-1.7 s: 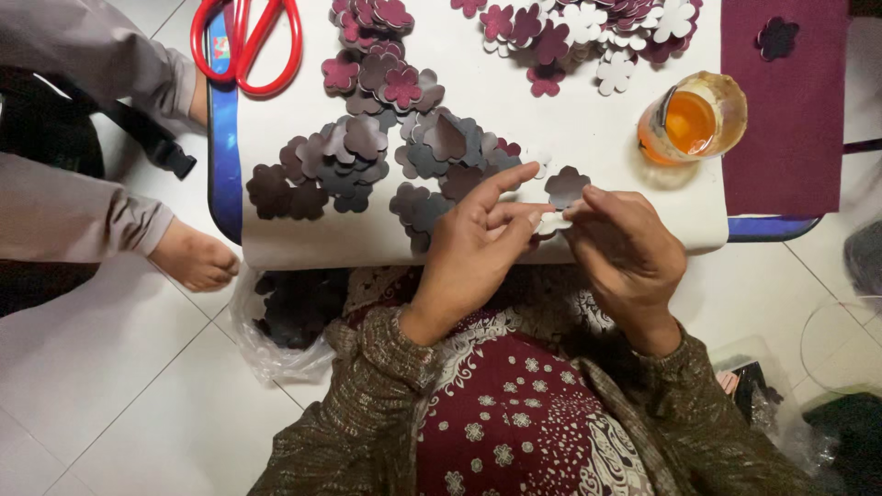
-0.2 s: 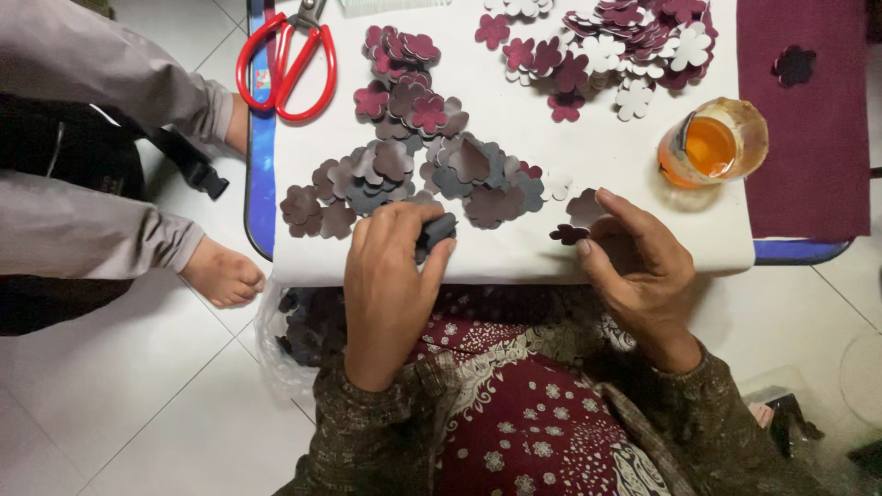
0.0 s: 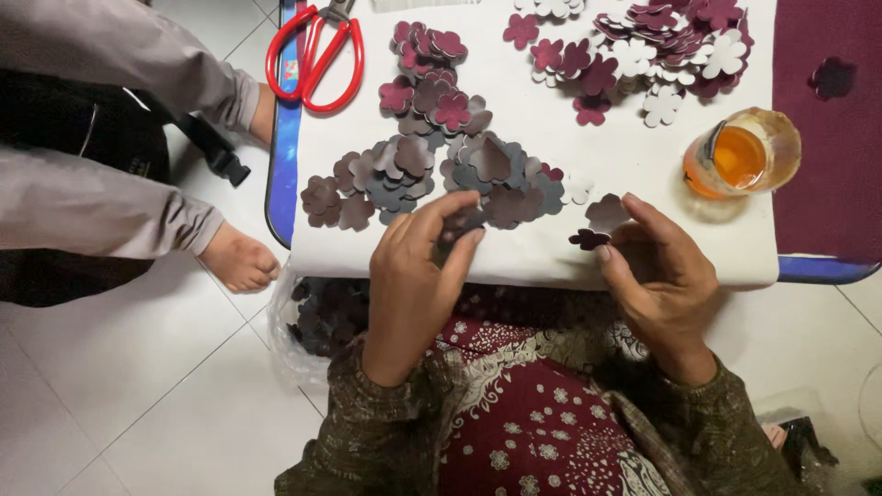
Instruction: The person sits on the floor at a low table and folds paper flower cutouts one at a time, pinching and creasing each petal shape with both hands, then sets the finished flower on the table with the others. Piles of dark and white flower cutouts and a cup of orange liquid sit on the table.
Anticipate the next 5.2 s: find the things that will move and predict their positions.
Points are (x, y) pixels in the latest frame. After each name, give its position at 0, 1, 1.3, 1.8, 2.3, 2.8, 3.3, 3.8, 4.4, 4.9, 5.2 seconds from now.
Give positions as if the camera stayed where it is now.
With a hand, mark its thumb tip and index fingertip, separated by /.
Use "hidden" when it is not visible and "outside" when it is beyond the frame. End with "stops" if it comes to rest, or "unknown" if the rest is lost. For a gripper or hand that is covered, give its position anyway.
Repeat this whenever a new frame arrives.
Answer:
maroon flower cutout with white back: (588, 240) (604, 275) (600, 261) (625, 232) (584, 246) (575, 256) (585, 239) (584, 246) (580, 246) (580, 246) (583, 239)
dark brown flower cutout: hidden (573, 211) (574, 217) (570, 232) (570, 246) (569, 256) (580, 241) (579, 245) (577, 245) (576, 246) (578, 238)
small stack of dark flower cutouts: (462, 225) (584, 202) (590, 192) stops
left hand: (475, 234)/(466, 202) (571, 216)/(568, 165) (561, 214)/(562, 161) (546, 230)/(547, 160) (546, 235)/(553, 170) (550, 228)/(553, 166) (560, 239)/(528, 155) (561, 232)/(527, 164) (552, 231)/(519, 168) (561, 233)/(512, 170) (569, 234)/(511, 161)
right hand: (602, 249)/(632, 199) (621, 278)/(651, 199) (617, 263)/(648, 183) (647, 238)/(673, 179) (613, 253)/(624, 180) (599, 253)/(600, 183) (604, 239)/(623, 166) (603, 249)/(625, 169) (600, 246)/(623, 168) (597, 248)/(622, 167) (609, 240)/(646, 160)

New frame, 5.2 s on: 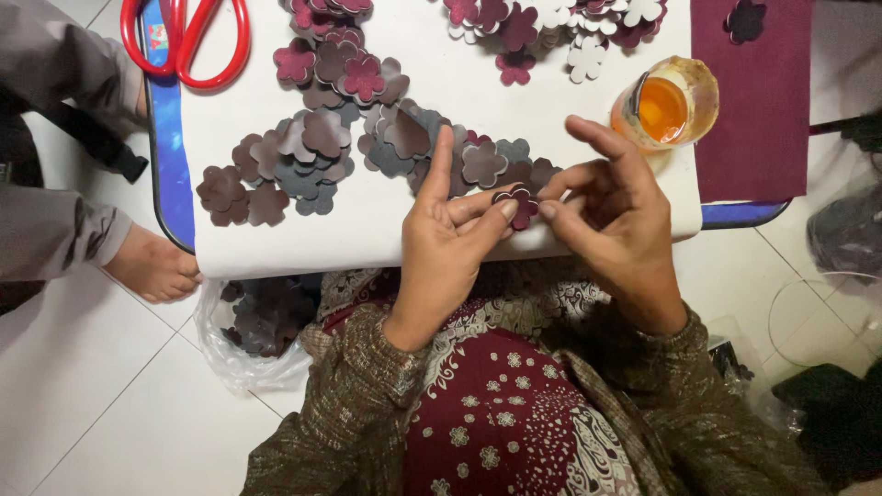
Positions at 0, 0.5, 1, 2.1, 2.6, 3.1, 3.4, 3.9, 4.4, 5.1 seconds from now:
maroon flower cutout with white back: (520, 208) (517, 184) (512, 185) (522, 184) (531, 190) (408, 51) (373, 63) stops
dark brown flower cutout: (515, 207) (514, 181) (510, 182) (521, 182) (530, 187) (408, 48) hidden hidden hidden hidden
left hand: (506, 204)/(440, 129) (503, 184)/(438, 109) (501, 185)/(430, 108) (510, 189)/(435, 108) (521, 206)/(452, 112) (399, 71)/outside (387, 90)/(360, 33) (495, 86)/(496, 59) (511, 50)/(511, 34) (503, 176)/(488, 114)
right hand: (545, 206)/(575, 119) (541, 186)/(569, 109) (568, 164)/(572, 104) (535, 188)/(563, 117) (544, 188)/(578, 114) (573, 186)/(605, 107) (568, 183)/(597, 117) (648, 189)/(646, 153) (591, 145)/(640, 124) (609, 180)/(653, 153)

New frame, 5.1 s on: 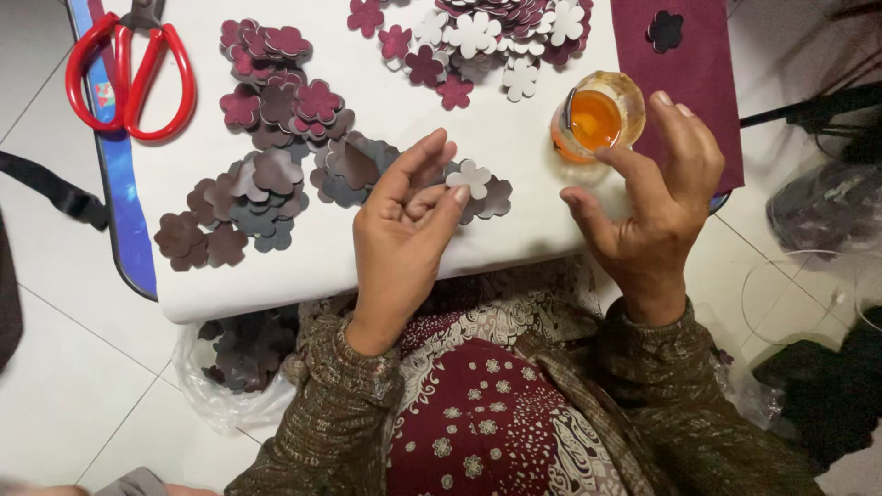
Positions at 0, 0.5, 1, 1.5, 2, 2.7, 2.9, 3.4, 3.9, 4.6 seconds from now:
maroon flower cutout with white back: (469, 179) (484, 209) (480, 223) (485, 229) (489, 264) (498, 241) (475, 231) (476, 211) (510, 213) (477, 219)
dark brown flower cutout: hidden (440, 180) (440, 180) (440, 180) (440, 180) (444, 179) (444, 183) (381, 134) (458, 219) (471, 216)
left hand: (459, 194)/(438, 136) (462, 213)/(448, 159) (465, 219)/(451, 166) (463, 220)/(448, 168) (469, 247)/(461, 217) (442, 197)/(435, 184) (433, 187)/(424, 181) (353, 159)/(362, 150) (456, 209)/(456, 169) (450, 212)/(445, 164)
right hand: (563, 187)/(603, 158) (527, 242)/(509, 220) (515, 234)/(494, 212) (531, 239)/(513, 224) (511, 261)/(531, 198) (517, 243)/(522, 174) (500, 234)/(489, 164) (495, 210)/(499, 125) (531, 215)/(550, 143) (501, 220)/(509, 144)

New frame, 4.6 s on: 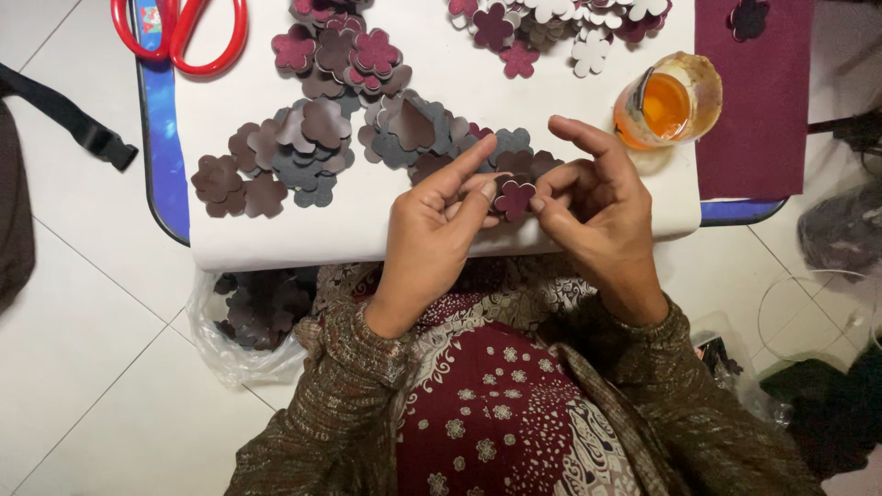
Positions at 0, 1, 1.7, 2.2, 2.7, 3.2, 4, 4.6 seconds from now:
left hand: (489, 189)/(489, 139) (494, 189)/(488, 139) (496, 193)/(480, 132) (499, 191)/(483, 132) (496, 189)/(483, 132) (498, 190)/(485, 133) (471, 166)/(481, 134) (511, 194)/(496, 134)
right hand: (540, 203)/(559, 125) (531, 201)/(551, 123) (541, 193)/(562, 124) (522, 198)/(554, 122) (560, 174)/(572, 112) (537, 191)/(558, 121) (529, 192)/(560, 117) (536, 195)/(564, 116)

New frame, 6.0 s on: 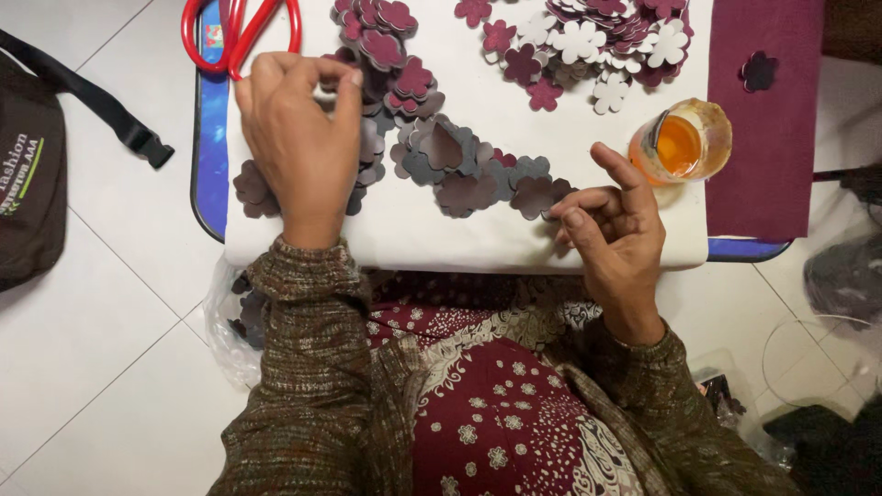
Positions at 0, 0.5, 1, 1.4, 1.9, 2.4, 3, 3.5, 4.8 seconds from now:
maroon flower cutout with white back: (522, 65) (522, 65) (522, 65) (522, 65) (522, 65) (521, 62) (537, 207) (530, 227) (515, 241)
dark brown layered flower: (347, 66) (334, 63) (337, 42) stops
left hand: (357, 78)/(344, 79) (308, 62)/(302, 69) (355, 64)/(313, 17) (399, 86)/(376, 32) (457, 83)/(446, 74) (522, 73)/(507, 35) (511, 205)/(517, 190) (511, 242)/(506, 194) (501, 238)/(498, 187)
right hand: (572, 210)/(602, 150) (572, 209)/(602, 149) (572, 210)/(603, 149) (568, 212)/(599, 152) (565, 220)/(595, 159) (584, 248)/(605, 182) (587, 248)/(586, 215) (608, 238)/(574, 223) (542, 249)/(530, 231)

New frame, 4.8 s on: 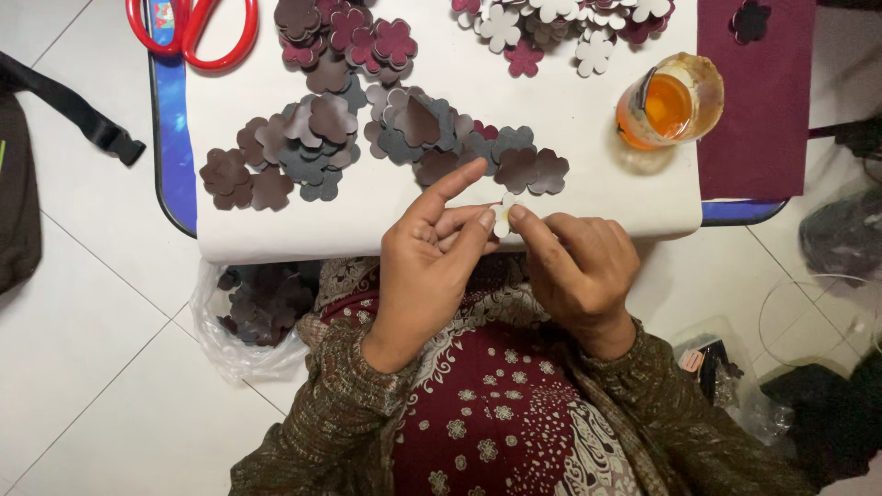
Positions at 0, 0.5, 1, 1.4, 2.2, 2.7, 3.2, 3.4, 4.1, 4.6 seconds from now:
maroon flower cutout with white back: (502, 219) (507, 219) (515, 232) (519, 230) (593, 184) (579, 189) (577, 187) (578, 187) (573, 190) (571, 192)
pile of brown and grey flower cutouts: (313, 142) (313, 142) (313, 142) (313, 142) (313, 142) (313, 142) (317, 129) (323, 148) (482, 158) (483, 160)
left hand: (488, 217)/(482, 164) (487, 216)/(479, 164) (492, 227)/(490, 178) (441, 200)/(437, 186) (442, 182)/(425, 149) (512, 166)/(501, 137) (343, 127)/(287, 92) (346, 139)/(309, 120) (478, 123)/(458, 70) (468, 197)/(459, 167)
right hand: (531, 226)/(517, 208) (555, 232)/(545, 209) (537, 240)/(589, 189) (541, 238)/(592, 190) (609, 200)/(673, 166) (598, 204)/(655, 169) (596, 200)/(652, 166) stops

